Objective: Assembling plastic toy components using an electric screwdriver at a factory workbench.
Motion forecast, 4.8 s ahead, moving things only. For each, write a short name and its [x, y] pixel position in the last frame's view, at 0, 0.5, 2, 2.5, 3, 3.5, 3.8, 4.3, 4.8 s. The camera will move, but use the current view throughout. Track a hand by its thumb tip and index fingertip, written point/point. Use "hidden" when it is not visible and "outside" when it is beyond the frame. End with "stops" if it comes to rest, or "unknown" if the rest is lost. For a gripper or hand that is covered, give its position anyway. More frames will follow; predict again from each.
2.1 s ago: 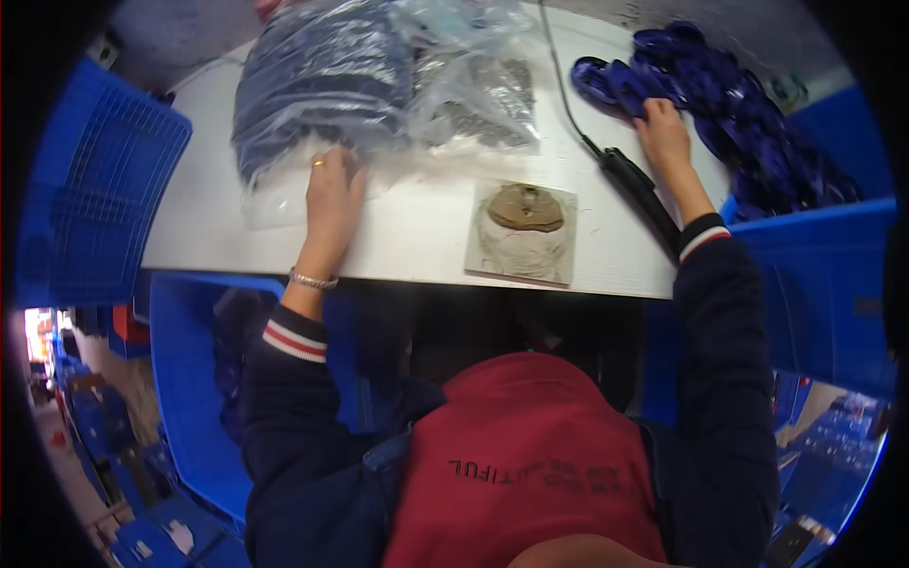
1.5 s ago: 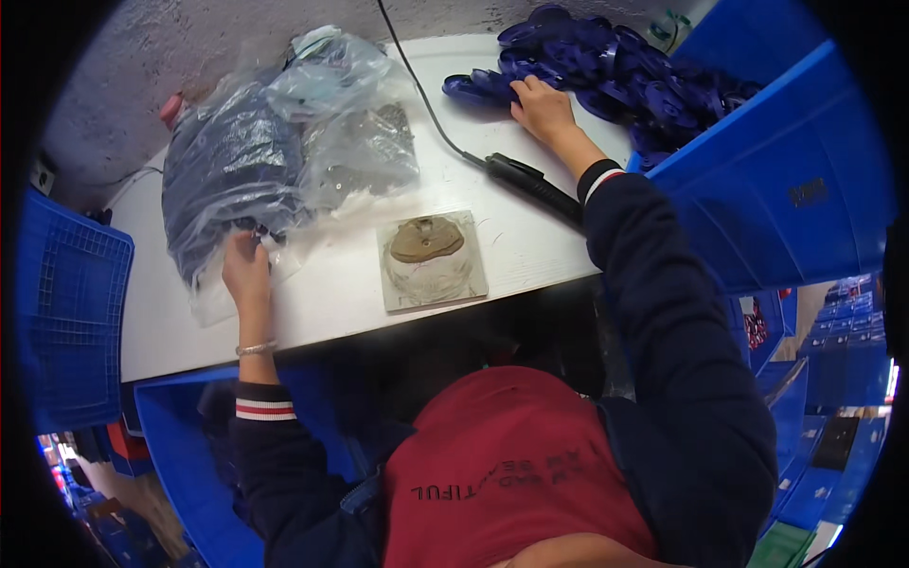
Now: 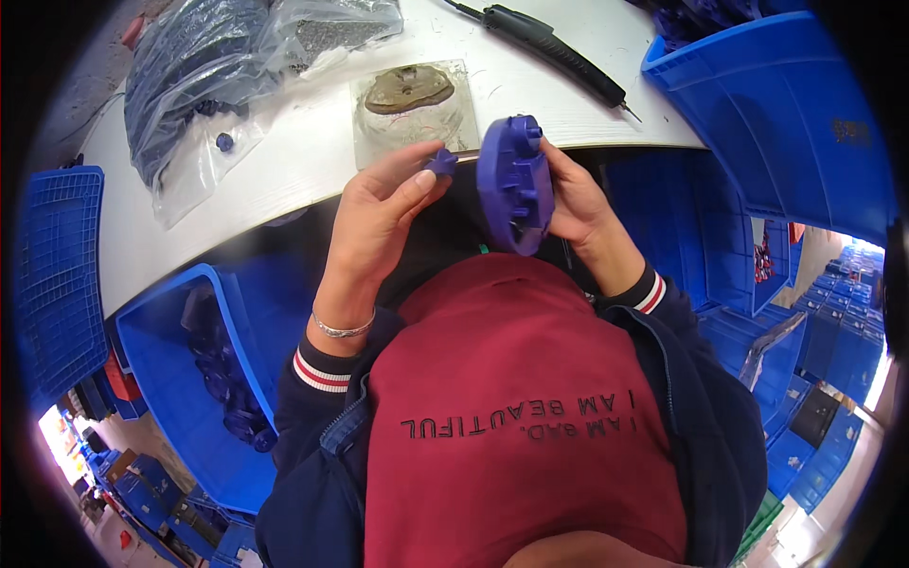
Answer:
round purple toy base: [514, 185] [483, 213] [486, 240] [455, 194] [443, 196] [422, 112] [418, 105] [421, 110] [414, 106]
small purple caster with black wheel: [442, 162] hidden [469, 283] [462, 242] [449, 233] hidden hidden hidden hidden
left hand: [430, 173]/[435, 145] [451, 182]/[459, 162] [442, 262]/[473, 240] [431, 228]/[458, 203] [425, 234]/[444, 203] [399, 96]/[388, 69] [390, 80]/[365, 58] [384, 85]/[363, 66] [303, 69]/[305, 67]
right hand: [541, 130]/[496, 137] [494, 146]/[457, 162] [518, 272]/[521, 284] [502, 231]/[497, 226] [493, 228]/[467, 220] [432, 78]/[417, 68] [416, 71]/[415, 66] [434, 73]/[433, 51] [544, 59]/[542, 23]

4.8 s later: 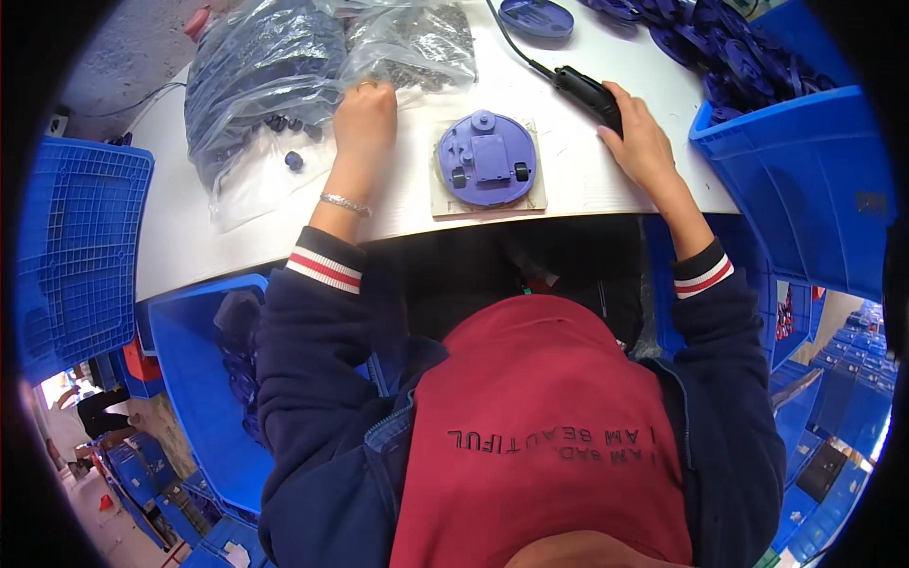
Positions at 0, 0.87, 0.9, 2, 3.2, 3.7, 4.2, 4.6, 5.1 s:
black electric screwdriver: [608, 114] [699, 120] [699, 118] [698, 158] [528, 57] [500, 66] [500, 66] [525, 43] [665, 80]
small metal screw: hidden hidden hidden [496, 190] [484, 118] [482, 121] [483, 121] [483, 119] hidden
left hand: [378, 101]/[379, 98] [409, 123]/[409, 112] [424, 133]/[425, 121] [491, 197]/[504, 192] [512, 196]/[505, 150] [512, 197]/[505, 151] [512, 197]/[505, 151] [511, 197]/[504, 154] [490, 188]/[437, 128]
right hand: [606, 123]/[607, 87] [727, 93]/[677, 64] [731, 92]/[679, 61] [787, 211]/[723, 44] [588, 31]/outside [538, 60]/[478, 36] [541, 52]/[482, 39] [555, 37]/[518, 20] [655, 101]/[668, 80]

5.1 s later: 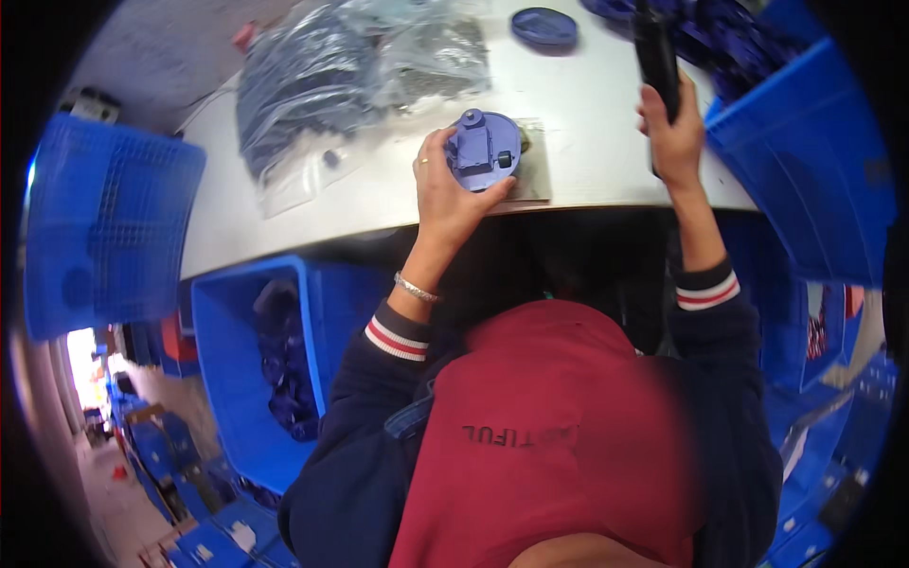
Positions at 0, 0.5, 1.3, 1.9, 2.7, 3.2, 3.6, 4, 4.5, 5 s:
round purple toy base: [483, 151] [254, 325] hidden hidden hidden hidden hidden hidden hidden hidden
round purple toy base: [544, 28] [544, 28] [544, 28] [558, 12] [624, 224] [592, 261] [609, 256] [571, 284] [563, 288] [631, 257]
black electric screwdriver: [656, 71] [645, 88] [645, 77] [693, 152] stops
small purple caster with black wheel: hidden hidden hidden hidden [324, 149] [559, 244] [546, 226] [558, 229] [576, 232] [594, 235]
left hand: [497, 181]/[447, 128] [272, 318]/[227, 319] [343, 153]/[338, 126] [353, 154]/[344, 135] [332, 149]/[324, 140] [557, 258]/[563, 239] [540, 235]/[545, 213] [551, 244]/[562, 232] [547, 246]/[564, 241] [581, 232]/[587, 231]
right hand: [640, 88]/[656, 69] [638, 104]/[659, 78] [648, 93]/[661, 67] [585, 22]/[582, 10] [651, 200]/[625, 192] [616, 241]/[595, 220] [644, 225]/[615, 219] [594, 231]/[572, 246] [579, 233]/[568, 256] [612, 236]/[603, 253]

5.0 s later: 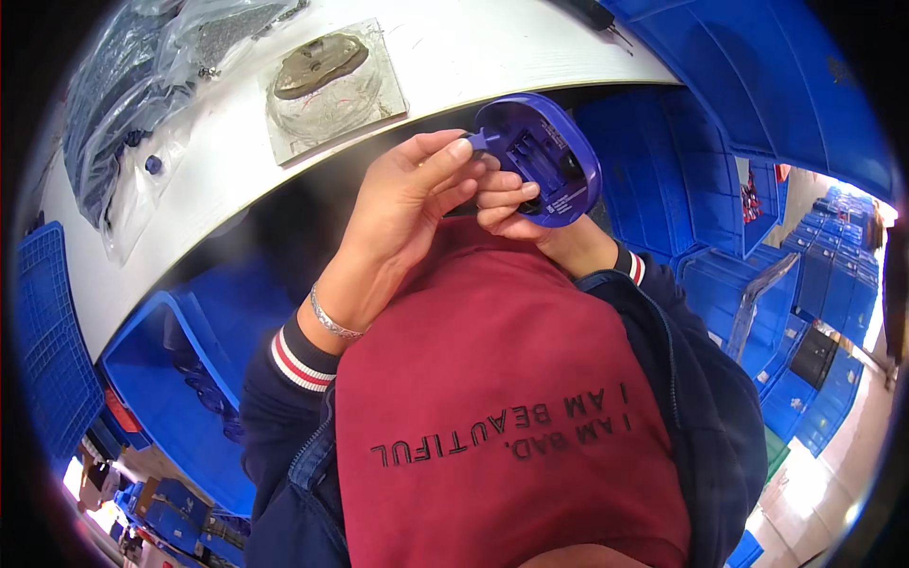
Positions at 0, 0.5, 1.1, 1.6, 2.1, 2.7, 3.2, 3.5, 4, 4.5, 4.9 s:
round purple toy base: [537, 159] [484, 191] [477, 180] [487, 178] [473, 186] [432, 177] [437, 180] [463, 184] [470, 198] [467, 197] [463, 202]
small purple caster with black wheel: [480, 142] hidden hidden [479, 235] [466, 235] hidden hidden hidden hidden hidden hidden
left hand: [461, 142]/[470, 138] [460, 141]/[475, 140] [450, 204]/[467, 163] [437, 229]/[477, 205] [437, 233]/[463, 204] [400, 221]/[426, 184] [408, 218]/[437, 183] [435, 213]/[464, 184] [443, 226]/[475, 200] [441, 226]/[473, 200] [434, 229]/[464, 203]
right hand: [505, 137]/[499, 161] [499, 112]/[462, 146] [506, 168]/[499, 164] [504, 276]/[506, 237] [495, 271]/[498, 220] [576, 183]/[575, 178] [590, 208]/[591, 203] [555, 265]/[564, 249] [557, 270]/[563, 260] [562, 258]/[567, 250] [559, 254]/[563, 245]

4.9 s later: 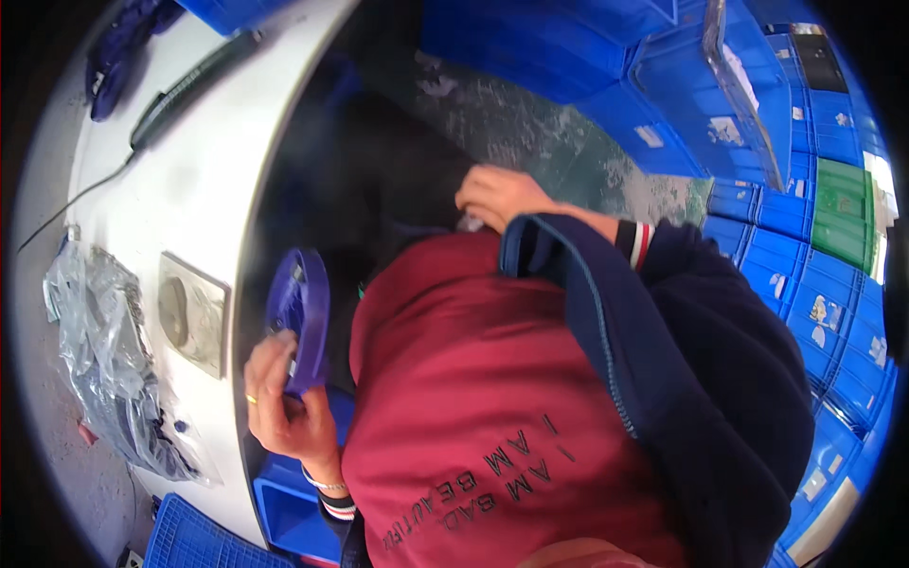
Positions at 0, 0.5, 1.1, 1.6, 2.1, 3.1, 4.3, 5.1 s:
round purple toy base: [298, 319] [287, 300] [246, 344] [241, 348] [232, 359] [190, 306] stops
black electric screwdriver: [192, 88] [192, 88] [192, 88] [192, 88] [192, 88] [192, 88] [173, 108] [109, 169]
small purple caster with black wheel: hidden [308, 352] [279, 400] [257, 388] [246, 394] hidden hidden hidden
left hand: [295, 364]/[282, 340] [296, 354]/[274, 335] [265, 391]/[237, 383] [261, 390]/[232, 376] [257, 399]/[229, 385] [170, 310]/[163, 307] [152, 349]/[154, 348] [155, 363]/[147, 360]
right hand: [471, 213]/[464, 204] [345, 271]/[312, 262] [277, 345]/[258, 356] [273, 357]/[244, 389] [258, 375]/[236, 404] [160, 294]/[164, 284] [183, 105]/[148, 99] [77, 131]/[94, 135]

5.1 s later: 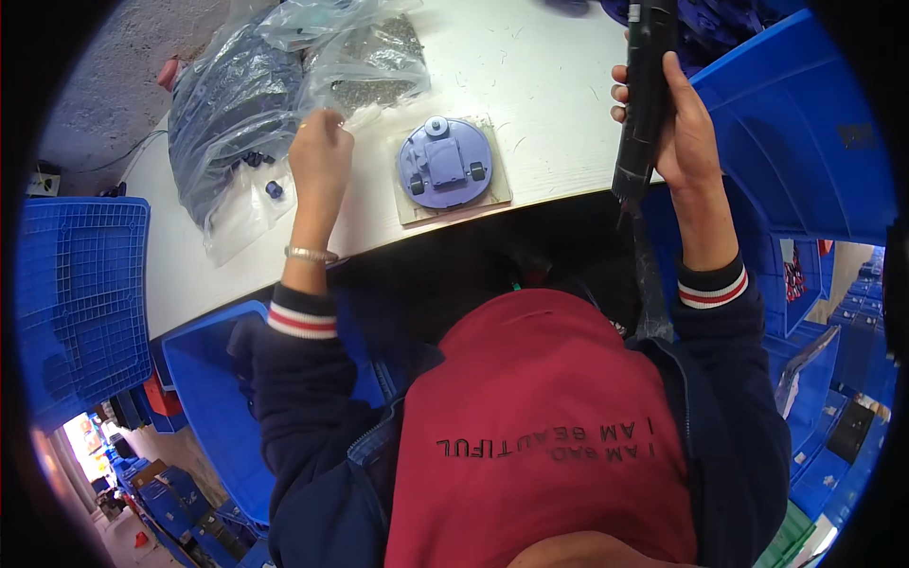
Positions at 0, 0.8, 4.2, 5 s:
black electric screwdriver: [646, 97] [636, 127] [469, 52] [433, 68]
small metal screw: hidden [469, 211] [409, 127] [399, 129]
left hand: [342, 132]/[339, 121] [451, 214]/[463, 205] [480, 198]/[466, 155] unknown
right hand: [672, 59]/[625, 42] [764, 133]/outside [586, 30]/outside [556, 21]/outside

